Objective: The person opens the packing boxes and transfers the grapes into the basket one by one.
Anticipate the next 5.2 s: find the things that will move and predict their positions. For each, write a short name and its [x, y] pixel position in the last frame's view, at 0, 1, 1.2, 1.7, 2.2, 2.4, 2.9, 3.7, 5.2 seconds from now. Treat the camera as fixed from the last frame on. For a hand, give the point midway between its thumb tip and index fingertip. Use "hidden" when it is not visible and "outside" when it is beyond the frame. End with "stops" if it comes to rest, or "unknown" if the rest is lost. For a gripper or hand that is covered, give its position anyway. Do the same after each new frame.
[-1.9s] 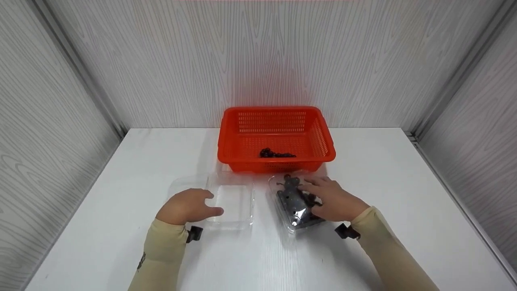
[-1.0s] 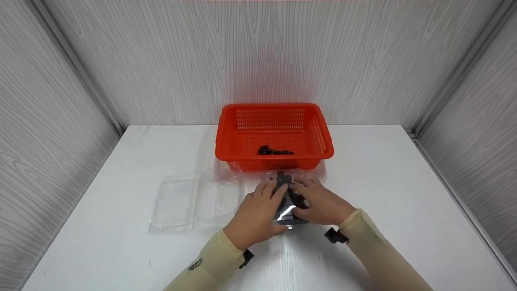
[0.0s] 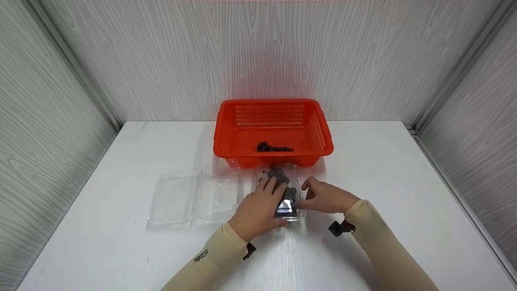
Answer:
right hand: [295, 195] [296, 209] [294, 208] stops

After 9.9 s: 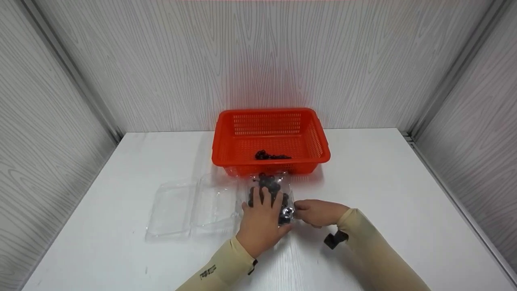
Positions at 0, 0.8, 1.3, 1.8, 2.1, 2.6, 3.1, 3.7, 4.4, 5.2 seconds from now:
right hand: [290, 213] [289, 213] [290, 213] [288, 213] [288, 213] [290, 213] [287, 213] [291, 214] [290, 211] [285, 198]

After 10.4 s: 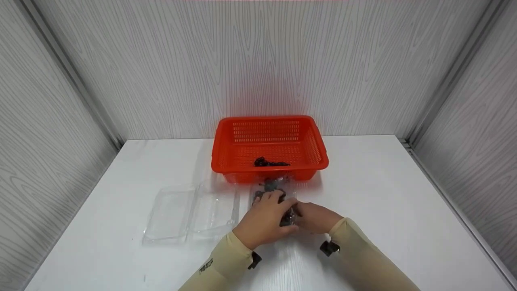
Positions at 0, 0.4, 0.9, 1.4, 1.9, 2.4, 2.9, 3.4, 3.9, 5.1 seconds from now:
clear plastic clamshell box for grapes: [272, 205] [271, 205] [271, 204] [271, 205] [271, 207] [271, 207] [272, 209] [265, 209] [258, 208] [253, 211]
empty clear plastic clamshell box: [191, 213] [191, 213] [191, 213] [191, 213] [191, 213] [191, 213] [191, 213] [191, 213] [189, 212] [177, 209]
left hand: [293, 210] [293, 211] [291, 208] [290, 207] [287, 212] [284, 212] [266, 200] [240, 192] [218, 195] [217, 194]
right hand: [284, 207] [284, 206] [284, 207] [282, 210] [283, 214] [286, 220] [286, 220] [286, 220] [287, 221] [292, 206]

